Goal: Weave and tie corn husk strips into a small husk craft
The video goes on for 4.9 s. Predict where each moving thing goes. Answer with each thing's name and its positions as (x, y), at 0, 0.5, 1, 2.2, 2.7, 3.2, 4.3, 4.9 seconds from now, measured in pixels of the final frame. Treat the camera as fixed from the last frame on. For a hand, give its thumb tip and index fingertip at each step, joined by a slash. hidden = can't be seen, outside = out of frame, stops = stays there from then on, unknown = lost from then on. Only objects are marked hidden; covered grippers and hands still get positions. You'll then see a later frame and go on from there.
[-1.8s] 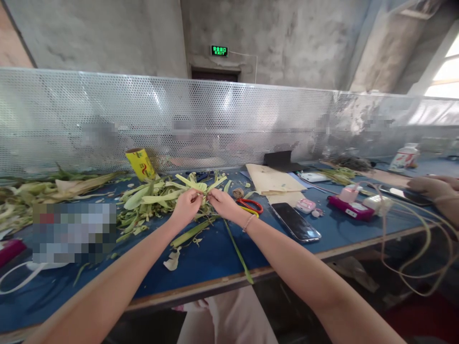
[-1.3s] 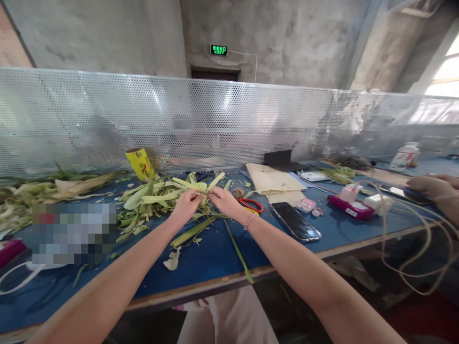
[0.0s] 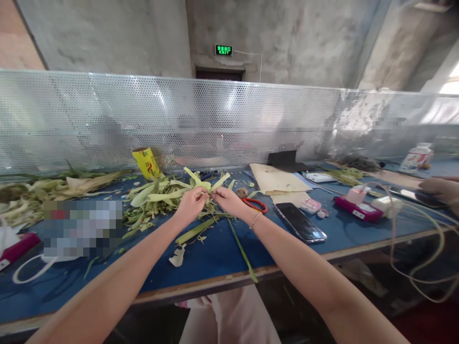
left hand: (208, 196)/(208, 198) (197, 189)/(203, 187) (208, 193)/(208, 182) (203, 197)/(197, 204) (191, 184)/(190, 188) (211, 203)/(215, 203) (208, 192)/(203, 197) (207, 194)/(202, 199)
right hand: (214, 196)/(213, 201) (215, 194)/(213, 194) (214, 190)/(213, 191) (211, 202)/(205, 186) (217, 187)/(214, 190) (216, 185)/(216, 192) (215, 192)/(212, 191) (211, 205)/(208, 199)

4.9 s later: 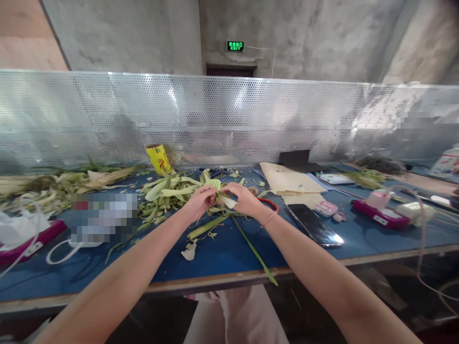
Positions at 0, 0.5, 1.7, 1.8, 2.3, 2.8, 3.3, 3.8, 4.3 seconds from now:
left hand: (218, 190)/(213, 195) (222, 198)/(219, 202) (221, 194)/(211, 202) (221, 194)/(211, 201) (221, 201)/(212, 203) (224, 202)/(215, 204) (222, 190)/(220, 200) (221, 188)/(218, 197) (218, 187)/(214, 199)
right hand: (222, 201)/(219, 195) (225, 191)/(226, 194) (226, 186)/(226, 194) (227, 185)/(228, 191) (223, 191)/(219, 191) (224, 190)/(217, 191) (222, 194)/(218, 191) (221, 194)/(220, 189) (227, 192)/(228, 197)

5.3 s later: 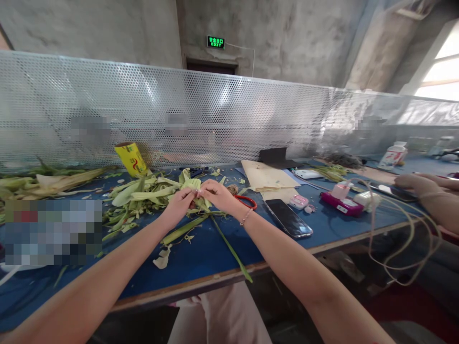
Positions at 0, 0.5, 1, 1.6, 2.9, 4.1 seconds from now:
left hand: (199, 191)/(193, 200) (199, 191)/(197, 196) (202, 192)/(205, 194) (200, 191)/(197, 197) (202, 196)/(197, 193) (200, 198)/(194, 189)
right hand: (198, 191)/(199, 199) (200, 190)/(194, 198) (202, 188)/(193, 196) (200, 192)/(200, 193) (200, 192)/(200, 192) (214, 178)/(210, 175)

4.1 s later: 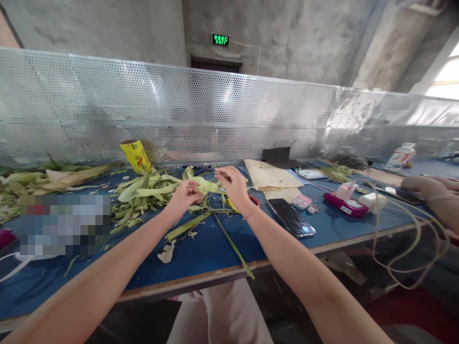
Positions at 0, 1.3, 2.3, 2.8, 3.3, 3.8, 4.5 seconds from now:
left hand: (203, 195)/(197, 186) (211, 201)/(209, 190) (202, 187)/(199, 192) (196, 184)/(195, 190) (190, 181)/(190, 188) (195, 179)/(196, 190) (201, 187)/(202, 190)
right hand: (217, 175)/(213, 173) (216, 174)/(220, 167) (207, 184)/(211, 192) (204, 185)/(206, 192) (216, 176)/(219, 184) (213, 178)/(213, 184) (207, 186)/(203, 185)

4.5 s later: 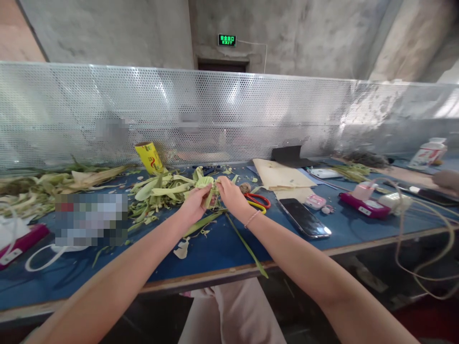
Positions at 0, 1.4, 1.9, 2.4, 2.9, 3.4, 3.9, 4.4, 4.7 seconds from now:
right hand: (218, 184)/(214, 184) (221, 179)/(223, 180) (216, 186)/(216, 191) (215, 186)/(212, 186) (217, 182)/(217, 187) (218, 181)/(219, 187) stops

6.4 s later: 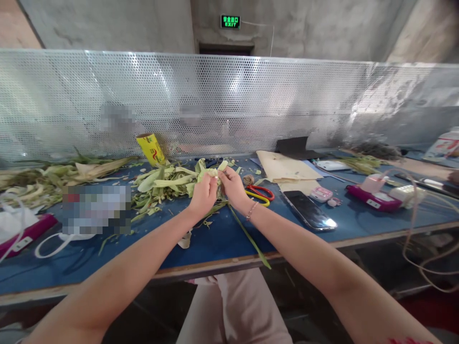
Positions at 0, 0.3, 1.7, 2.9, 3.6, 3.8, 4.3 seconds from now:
left hand: (215, 179)/(215, 181) (209, 177)/(207, 170) (214, 181)/(214, 182) (209, 183)/(212, 185) (219, 179)/(215, 180) (217, 179)/(216, 179) (215, 178)/(208, 189)
right hand: (219, 172)/(221, 178) (220, 180)/(222, 181) (220, 181)/(219, 183) (221, 183)/(219, 183) (222, 182)/(219, 187) (220, 182)/(216, 187) (218, 182)/(219, 188)

